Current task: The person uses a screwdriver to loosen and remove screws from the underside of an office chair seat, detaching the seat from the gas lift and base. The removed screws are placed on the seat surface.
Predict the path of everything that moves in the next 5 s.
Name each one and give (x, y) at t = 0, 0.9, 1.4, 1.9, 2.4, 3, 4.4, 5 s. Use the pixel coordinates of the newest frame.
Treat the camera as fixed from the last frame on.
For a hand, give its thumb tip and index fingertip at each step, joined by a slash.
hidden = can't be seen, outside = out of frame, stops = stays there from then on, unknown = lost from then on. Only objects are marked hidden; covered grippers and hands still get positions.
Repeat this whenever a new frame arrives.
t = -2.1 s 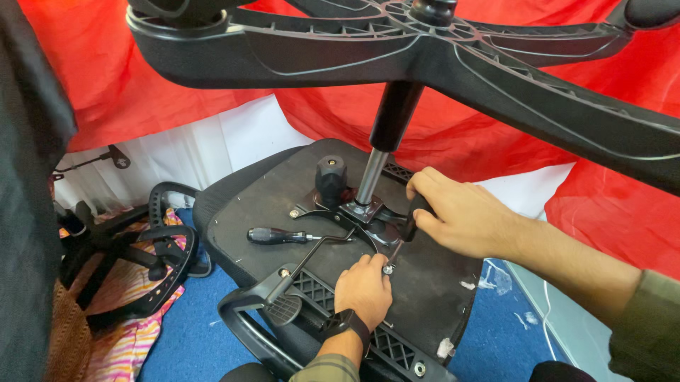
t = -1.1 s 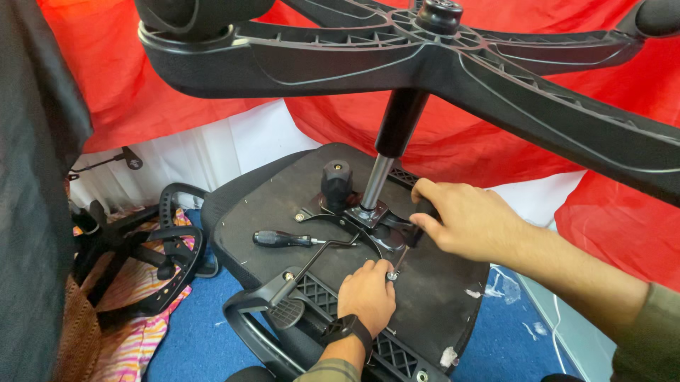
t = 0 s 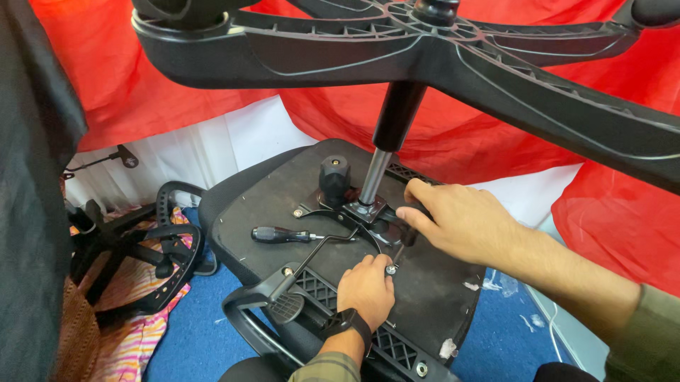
right hand: (412, 216)/(420, 205) (416, 213)/(428, 198) (409, 222)/(428, 208) (416, 217)/(444, 207) (407, 209)/(418, 202) (424, 207)/(423, 192) (414, 208)/(417, 182) (405, 213)/(411, 191)

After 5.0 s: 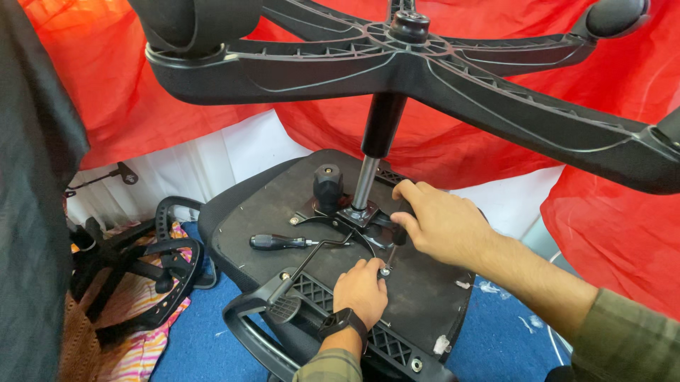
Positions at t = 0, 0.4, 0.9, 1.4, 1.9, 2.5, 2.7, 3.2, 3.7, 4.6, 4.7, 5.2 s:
right hand: (395, 217)/(400, 196) (400, 216)/(403, 196) (402, 218)/(413, 210) (399, 217)/(410, 210) (402, 212)/(404, 196) (394, 218)/(405, 202) (395, 213)/(405, 197) (396, 211)/(401, 194) (395, 212)/(398, 196) (401, 217)/(413, 205) stops

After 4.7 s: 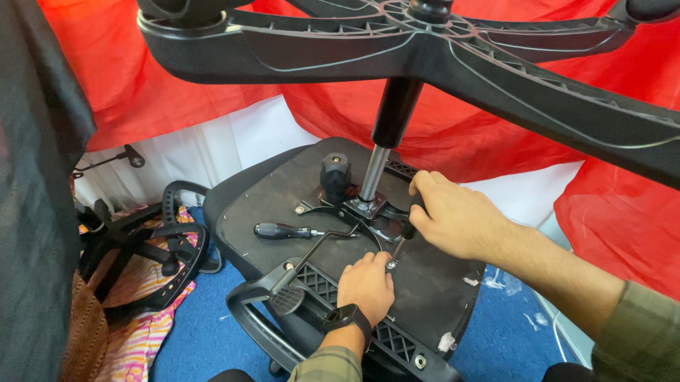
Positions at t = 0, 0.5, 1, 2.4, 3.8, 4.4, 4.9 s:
right hand: (414, 208)/(417, 192) (417, 212)/(420, 193) (415, 207)/(432, 191) (407, 212)/(410, 193) (409, 209)/(433, 200) (408, 210)/(426, 195) (394, 212)/(401, 193)

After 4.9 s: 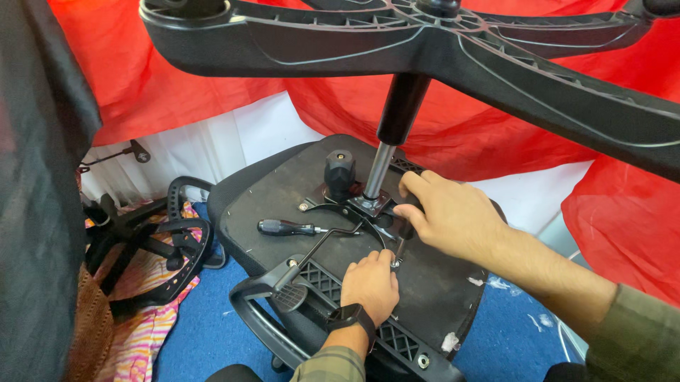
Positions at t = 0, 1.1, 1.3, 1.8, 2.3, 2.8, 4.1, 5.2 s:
right hand: (399, 210)/(406, 191) (418, 209)/(427, 190) (417, 211)/(433, 193) (415, 208)/(417, 190) (417, 208)/(418, 193) (416, 208)/(420, 190) (405, 207)/(432, 200) (411, 209)/(431, 204)

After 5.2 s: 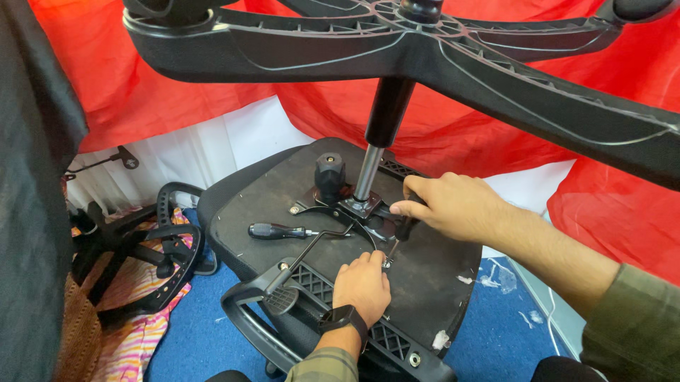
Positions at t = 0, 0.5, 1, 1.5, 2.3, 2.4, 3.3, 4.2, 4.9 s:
right hand: (401, 210)/(422, 204) (403, 208)/(418, 197) (402, 212)/(421, 203) (404, 209)/(417, 194) (402, 199)/(428, 193) (409, 210)/(430, 195) (394, 215)/(413, 195) (401, 215)/(413, 198) (415, 222)/(423, 198)

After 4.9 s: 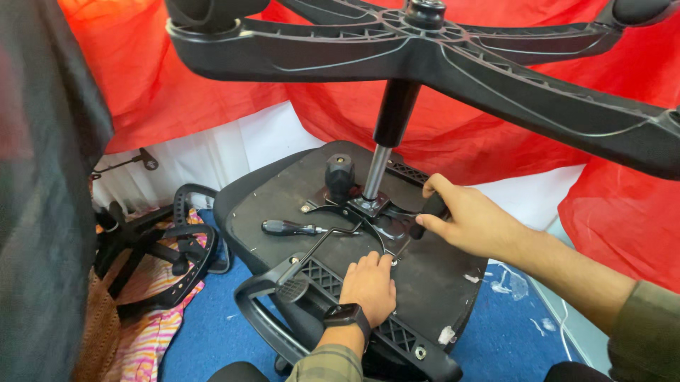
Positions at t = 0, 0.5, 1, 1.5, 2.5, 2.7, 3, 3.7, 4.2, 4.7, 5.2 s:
black-handled screwdriver: (421, 224) (424, 215) (373, 207) (325, 210) (308, 216) (312, 217) (305, 216) (309, 220) (304, 224) (310, 225) (325, 225)
black office chair: (369, 203) (369, 203) (369, 203) (369, 203) (369, 203) (369, 203) (369, 203) (359, 197) (353, 194) (345, 194) (343, 192)
left hand: (392, 283)/(389, 265) (376, 277)/(371, 273) (286, 246)/(282, 245) (306, 255)/(295, 254) (305, 261)/(294, 260) (304, 261)/(295, 260) (304, 261)/(294, 260) (305, 266)/(295, 264) (311, 271)/(299, 270) (318, 280)/(306, 274) (323, 285)/(313, 276)
right hand: (421, 220)/(429, 196) (424, 208)/(436, 192) (382, 203)/(385, 185) (341, 211)/(330, 193) (308, 204)/(310, 184) (312, 208)/(328, 195) (303, 204)/(309, 180) (304, 202)/(330, 197) (294, 210)/(320, 203) (304, 203)/(322, 198) (327, 199)/(338, 190)

